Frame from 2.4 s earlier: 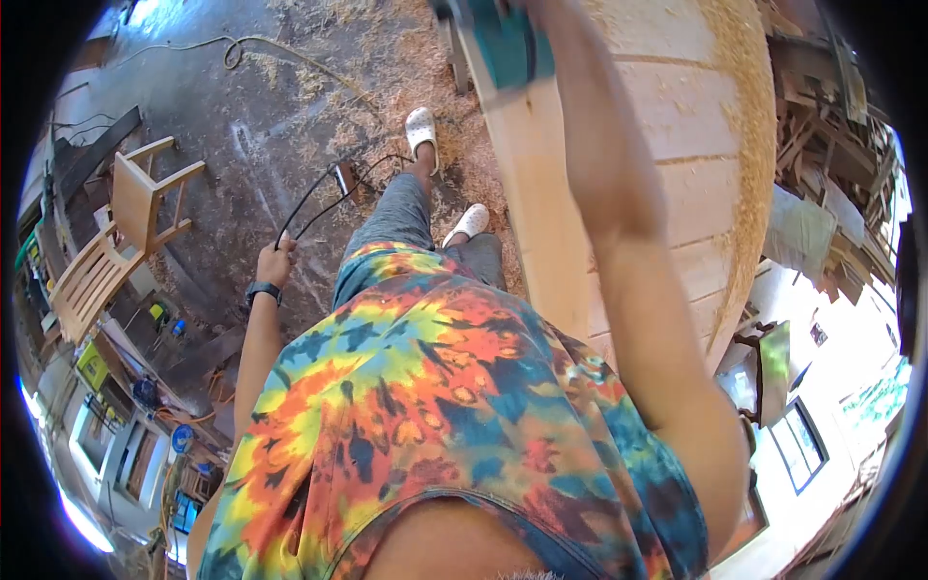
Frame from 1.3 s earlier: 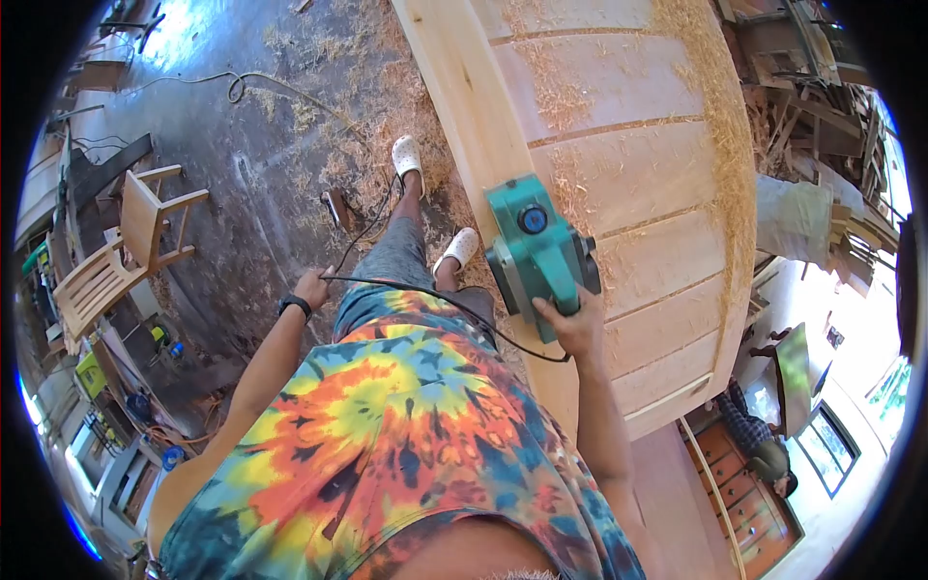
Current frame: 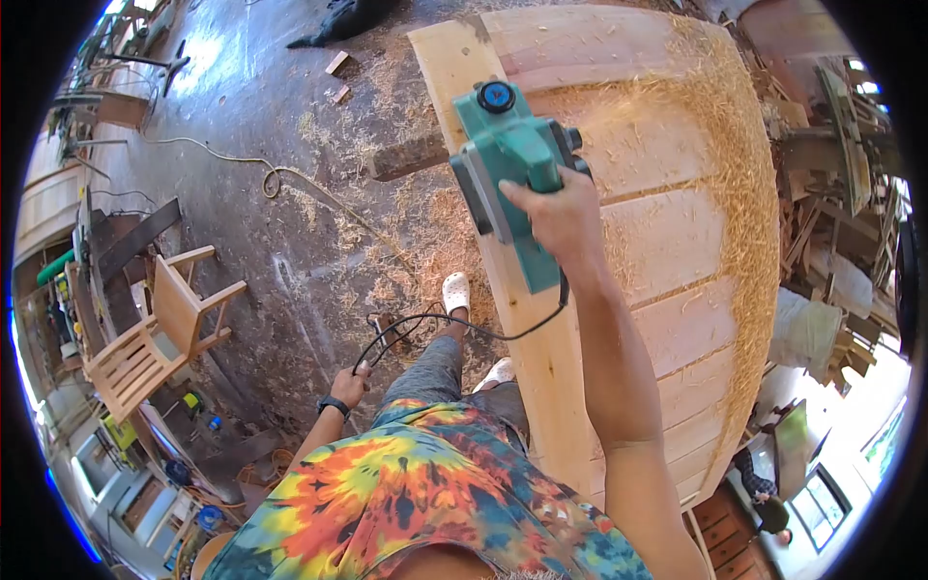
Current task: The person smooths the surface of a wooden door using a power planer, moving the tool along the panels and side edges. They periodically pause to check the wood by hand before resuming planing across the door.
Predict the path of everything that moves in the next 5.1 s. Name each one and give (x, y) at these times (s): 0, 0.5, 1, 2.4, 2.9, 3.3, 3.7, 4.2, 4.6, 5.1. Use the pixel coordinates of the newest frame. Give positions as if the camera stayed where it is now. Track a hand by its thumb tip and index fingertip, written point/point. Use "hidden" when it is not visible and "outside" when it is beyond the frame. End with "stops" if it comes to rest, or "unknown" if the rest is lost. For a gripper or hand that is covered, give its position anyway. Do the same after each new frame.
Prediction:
green electric planer: (516, 174) (467, 56) hidden (545, 411) (524, 328) (510, 135) (507, 166) (540, 447) (514, 365) (427, 71)
black power cord: (435, 316) (407, 226) hidden (480, 431) (483, 398) (499, 332) (410, 310) (416, 404) (436, 341) (391, 270)
right hand: (508, 186)/(521, 181) (442, 10)/(463, 18) unknown

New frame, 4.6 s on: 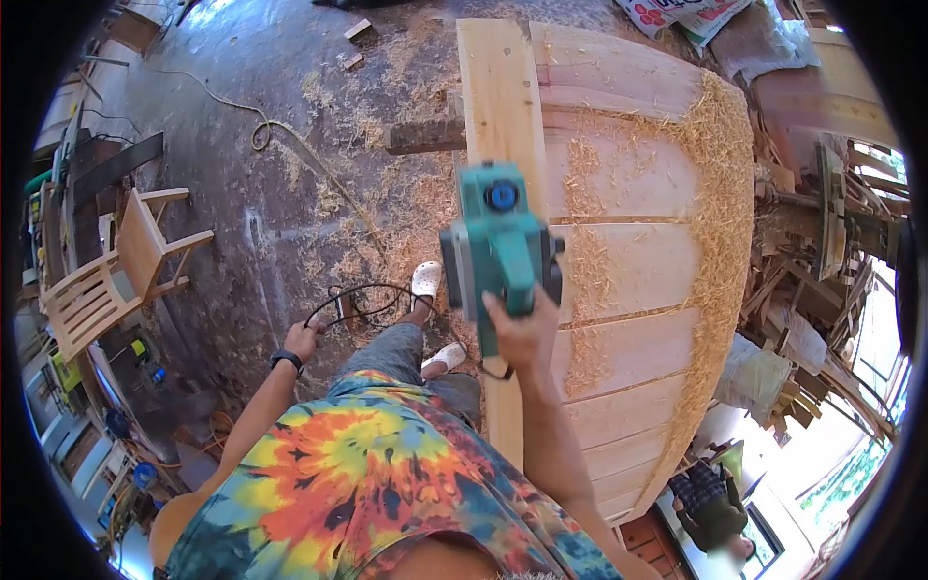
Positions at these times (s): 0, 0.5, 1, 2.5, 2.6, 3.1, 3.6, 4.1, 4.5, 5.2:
green electric planer: (502, 254) (485, 45) (535, 263) outside outside (490, 578) (493, 525) (487, 511) stops
black power cord: (406, 291) (387, 209) (364, 296) (439, 549) (442, 553) (462, 559) (474, 535) (476, 512) stops
left hand: (315, 319)/(321, 330) (313, 325)/(320, 338) (275, 334)/(274, 336) (480, 523)/(500, 522) (480, 529)/(499, 528) (470, 544)/(479, 541) (476, 536)/(478, 544) stops
right hand: (488, 296)/(503, 289) (482, 25)/(497, 31) (524, 289)/(539, 268) outside outside outside/(499, 579) (502, 522)/(504, 520) (498, 507)/(499, 506) stops

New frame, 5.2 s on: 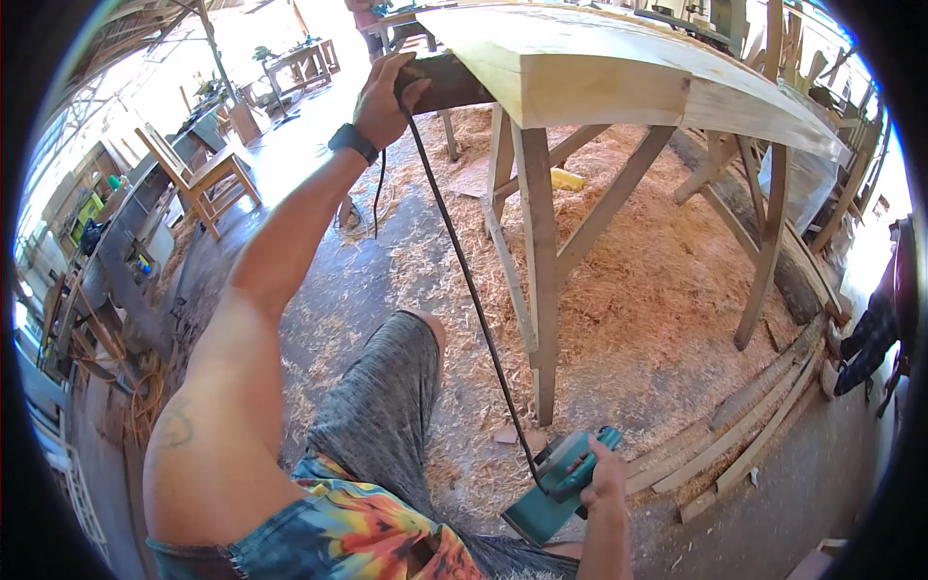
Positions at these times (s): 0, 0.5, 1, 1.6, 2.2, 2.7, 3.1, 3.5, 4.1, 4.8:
green electric planer: (561, 483) (564, 475) (576, 478) (583, 472) (583, 472) (585, 472) (584, 474) (583, 475) (577, 473) (543, 456)
black power cord: (471, 290) (480, 286) (491, 317) hidden hidden hidden (492, 281) (490, 262) (485, 260) (407, 165)
left hand: (425, 82)/(413, 54) (425, 87)/(411, 53) (414, 97)/(423, 63) unknown
right hand: (593, 436)/(591, 446) (601, 429)/(594, 434) (602, 432)/(598, 441) (611, 425)/(608, 433) (610, 425)/(607, 434) (610, 422)/(608, 433) (609, 423)/(609, 433) (608, 424)/(606, 434) (598, 424)/(597, 431) (616, 437)/(599, 452)

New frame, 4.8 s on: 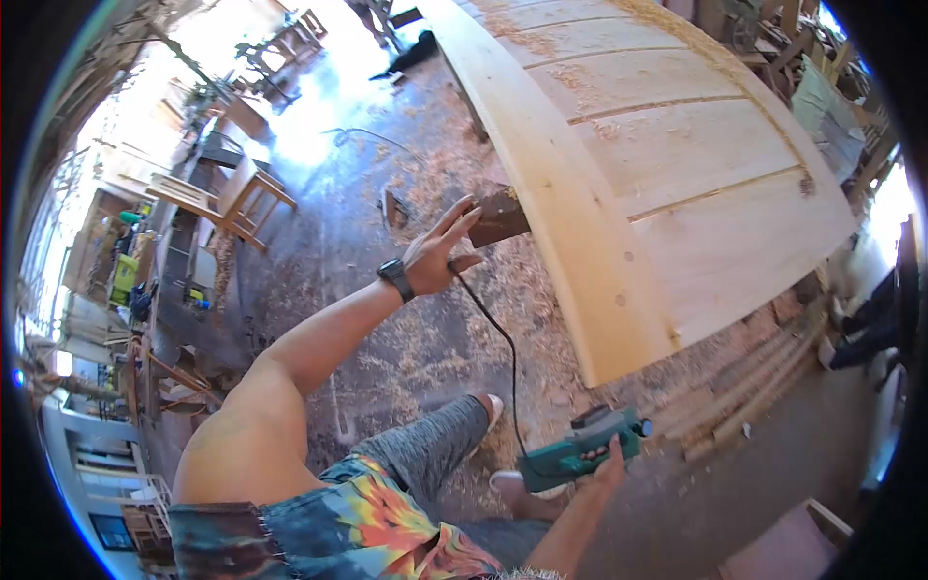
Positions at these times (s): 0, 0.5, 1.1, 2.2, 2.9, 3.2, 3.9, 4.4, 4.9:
green electric planer: (583, 447) (558, 577) (516, 130) (486, 26) (456, 5) (455, 9) (490, 39) (457, 6) outside
black power cord: (512, 348) (355, 386) (402, 337) (454, 187) (427, 92) (383, 137) (443, 124) (437, 100) (427, 71)
left hand: (477, 259)/(474, 212) (336, 369)/(337, 369) (319, 298)/(322, 295) (357, 183)/(351, 190) (355, 119)/(349, 127) (354, 137)/(347, 143) (379, 122)/(376, 128) (369, 105)/(365, 112) (372, 79)/(367, 86)
right hand: (620, 437)/(610, 445) (637, 575)/(625, 574) (534, 104)/(553, 135) (478, 24)/(497, 36) outside (450, 5)/(464, 13) (480, 37)/(498, 40) (450, 5)/(464, 10) outside

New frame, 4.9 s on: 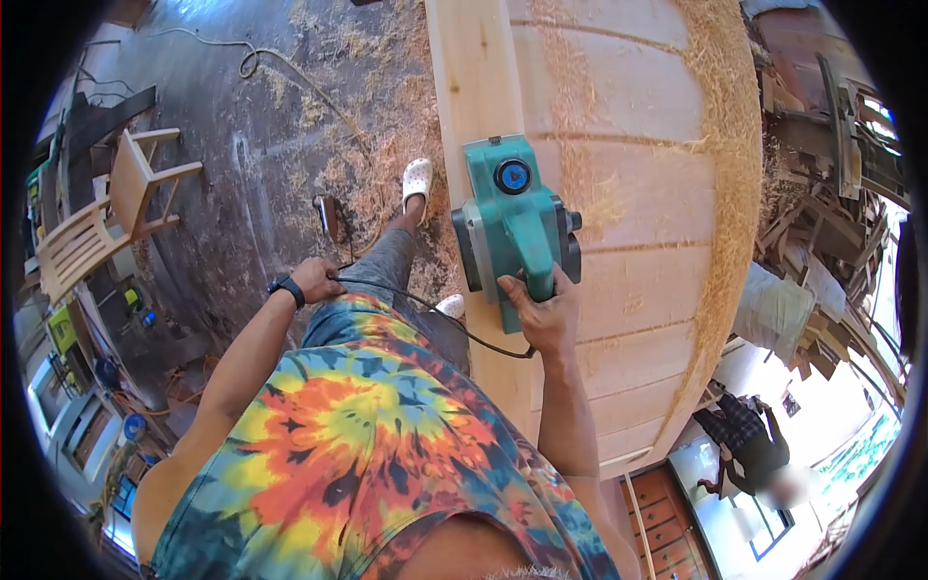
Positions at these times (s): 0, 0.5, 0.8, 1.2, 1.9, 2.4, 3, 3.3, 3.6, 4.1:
green electric planer: (516, 229) (495, 34) outside outside outside (492, 257) (491, 441) (491, 429) (495, 387) (497, 335)
black power cord: (432, 307) (423, 211) (432, 168) (426, 96) (391, 35) (438, 329) (404, 395) (401, 389) (426, 372) (422, 333)
left hand: (343, 290)/(332, 284) (323, 208)/(310, 207) (323, 192)/(309, 194) (326, 167)/(312, 173) (307, 166)/(304, 168) (300, 284)/(295, 279) (374, 371)/(370, 361) (369, 367)/(358, 353) (352, 354)/(340, 345) (349, 351)/(332, 342)
right hand: (503, 278)/(518, 274) (487, 63)/(506, 73) outside outside outside (482, 299)/(498, 289) (477, 476)/(487, 471) (477, 463)/(488, 461) (480, 423)/(493, 418) (476, 363)/(491, 353)

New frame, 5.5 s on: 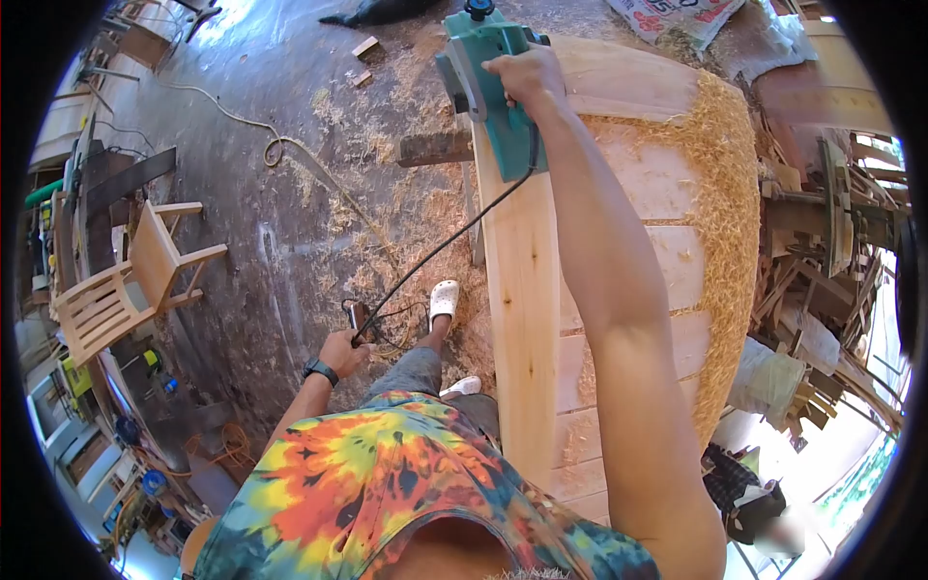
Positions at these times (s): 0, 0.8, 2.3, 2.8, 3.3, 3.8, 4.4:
green electric planer: (496, 84) (523, 185) outside outside outside outside outside
black power cord: (450, 239) (416, 297) (458, 544) (469, 553) (478, 560) (483, 570) (488, 579)
left hand: (371, 347)/(359, 348) (331, 351)/(322, 352) (490, 537)/(515, 532) (489, 552)/(512, 546) (468, 556)/(469, 548) (440, 552)/(433, 547) (447, 577)/(445, 575)
right hand: (488, 64)/(499, 72) (511, 198)/(526, 178) outside outside outside outside outside

